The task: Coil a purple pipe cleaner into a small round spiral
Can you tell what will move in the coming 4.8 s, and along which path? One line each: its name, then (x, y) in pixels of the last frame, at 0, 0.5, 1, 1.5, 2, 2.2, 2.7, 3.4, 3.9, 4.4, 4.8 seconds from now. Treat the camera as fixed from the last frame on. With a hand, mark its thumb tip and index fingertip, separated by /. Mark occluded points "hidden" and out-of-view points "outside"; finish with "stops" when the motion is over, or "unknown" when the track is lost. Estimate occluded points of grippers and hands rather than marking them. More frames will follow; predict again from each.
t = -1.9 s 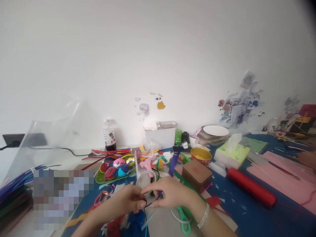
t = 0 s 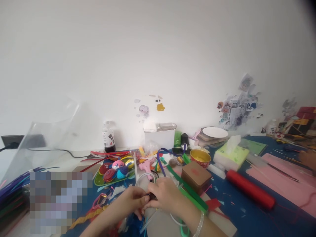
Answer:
purple pipe cleaner: (161, 166) (160, 170) (161, 166) (151, 195) (150, 198) (149, 198) (150, 198) (149, 198) (149, 196) stops
left hand: (153, 198)/(147, 209) (149, 210)/(142, 219) (152, 196)/(146, 202) (152, 194)/(146, 206) (149, 200)/(145, 211) (151, 201)/(147, 210) (152, 198)/(146, 209) (153, 199)/(145, 209) (152, 196)/(145, 206) (153, 196)/(147, 207) (153, 195)/(148, 206)
right hand: (142, 210)/(149, 195) (145, 212)/(138, 204) (145, 199)/(145, 188) (140, 207)/(148, 195) (138, 214)/(148, 199) (138, 211)/(149, 199) (140, 207)/(150, 196) (142, 209)/(142, 198) (141, 208)/(144, 194) (143, 206)/(148, 192) (145, 205)/(152, 193)

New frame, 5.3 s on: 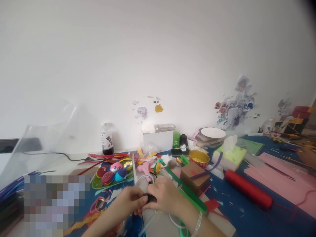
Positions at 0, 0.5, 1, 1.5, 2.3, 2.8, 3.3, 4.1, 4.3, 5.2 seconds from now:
left hand: (150, 198)/(144, 210) (151, 195)/(148, 205) (151, 196)/(147, 203) (152, 194)/(150, 196) (150, 194)/(148, 187) (150, 196)/(144, 177) (151, 198)/(144, 180) (150, 195)/(143, 175) stops
right hand: (141, 209)/(150, 195) (139, 210)/(148, 195) (144, 202)/(143, 194) (143, 200)/(149, 190) (142, 205)/(143, 190) (139, 210)/(147, 194) (141, 209)/(146, 196) (143, 208)/(149, 193) (144, 207)/(147, 193) (142, 205)/(150, 192)

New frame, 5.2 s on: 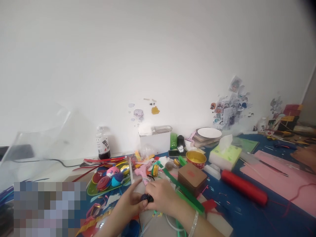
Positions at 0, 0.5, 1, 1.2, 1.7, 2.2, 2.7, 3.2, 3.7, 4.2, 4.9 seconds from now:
left hand: (148, 199)/(141, 177) (147, 200)/(141, 180) (148, 200)/(144, 179) (147, 201)/(142, 179) (146, 202)/(140, 178) (148, 202)/(141, 178) (145, 200)/(141, 180) (147, 202)/(144, 182) (146, 199)/(144, 181) (144, 198)/(143, 180) (147, 195)/(145, 184)
right hand: (139, 210)/(147, 195) (142, 208)/(147, 196) (142, 206)/(143, 194) (143, 205)/(140, 198) (142, 212)/(144, 198) (142, 211)/(143, 199) (146, 202)/(145, 197) (144, 207)/(142, 198) (142, 208)/(138, 197) (142, 210)/(140, 195) (143, 209)/(146, 194)

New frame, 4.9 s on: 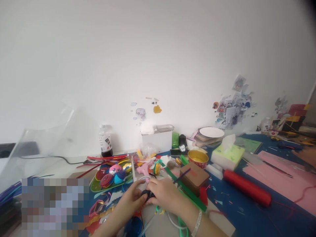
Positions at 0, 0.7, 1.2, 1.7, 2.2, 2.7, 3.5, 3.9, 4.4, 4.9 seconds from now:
purple pipe cleaner: (147, 194) (147, 198) (148, 201) (146, 202) (145, 201) (146, 204) (147, 201) (145, 201) (146, 199) (146, 199)
left hand: (149, 193)/(147, 182) (149, 198)/(147, 181) (149, 200)/(147, 180) (149, 203)/(147, 182) (150, 204)/(148, 184) (147, 206)/(149, 187) (150, 201)/(151, 181) stops
right hand: (145, 206)/(148, 192) (142, 215)/(143, 197) (143, 217)/(143, 200) (143, 213)/(140, 200) (146, 209)/(143, 200) (145, 216)/(144, 202) (144, 216)/(147, 198) (146, 209)/(148, 199) (140, 217)/(146, 195) (144, 216)/(146, 196)

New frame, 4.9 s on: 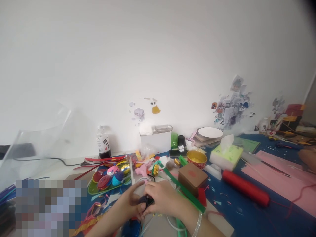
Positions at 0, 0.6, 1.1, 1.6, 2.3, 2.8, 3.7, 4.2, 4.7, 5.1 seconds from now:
purple pipe cleaner: (145, 200) (146, 201) (143, 198) (143, 201) (144, 200) (144, 200) (141, 192) (138, 195) (136, 198) (136, 196)
white tape roll: (142, 184) (142, 184) (142, 184) (142, 184) (142, 184) (142, 184) (142, 184) (140, 192) (144, 189) (145, 186)
left hand: (148, 204)/(145, 182) (149, 199)/(147, 181) (148, 198)/(147, 183) (148, 206)/(147, 187) (148, 197)/(149, 201) (149, 201)/(148, 207) (142, 192)/(145, 189) (133, 184)/(136, 192) (141, 197)/(142, 203) (142, 195)/(141, 200)
right hand: (143, 218)/(144, 197) (142, 217)/(144, 202) (143, 210)/(144, 197) (142, 216)/(141, 199) (144, 213)/(141, 197) (143, 215)/(142, 198) (139, 206)/(141, 180) (150, 196)/(147, 190) (146, 197)/(149, 193) (146, 186)/(143, 176)

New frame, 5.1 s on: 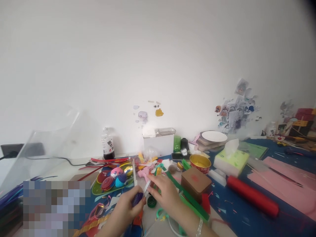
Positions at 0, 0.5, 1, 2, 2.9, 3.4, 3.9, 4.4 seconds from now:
purple pipe cleaner: (138, 198) (140, 202) (141, 205) (139, 195) (138, 194) (137, 193) (136, 194) (137, 197)
white tape roll: (147, 188) (144, 182) (145, 181) (147, 186) (147, 187) (145, 188) (143, 184) (144, 214)
left hand: (145, 197)/(143, 203) (145, 200)/(146, 203) (146, 201)/(148, 203) (147, 191)/(147, 197) (145, 191)/(144, 200) (145, 190)/(144, 198) (142, 189)/(143, 192) (142, 195)/(144, 182)
right hand: (148, 189)/(145, 179) (149, 191)/(144, 188) (149, 192)/(143, 190) (152, 189)/(147, 188) (150, 188)/(147, 192) (148, 189)/(148, 194) (152, 182)/(154, 174) (147, 196)/(147, 178)

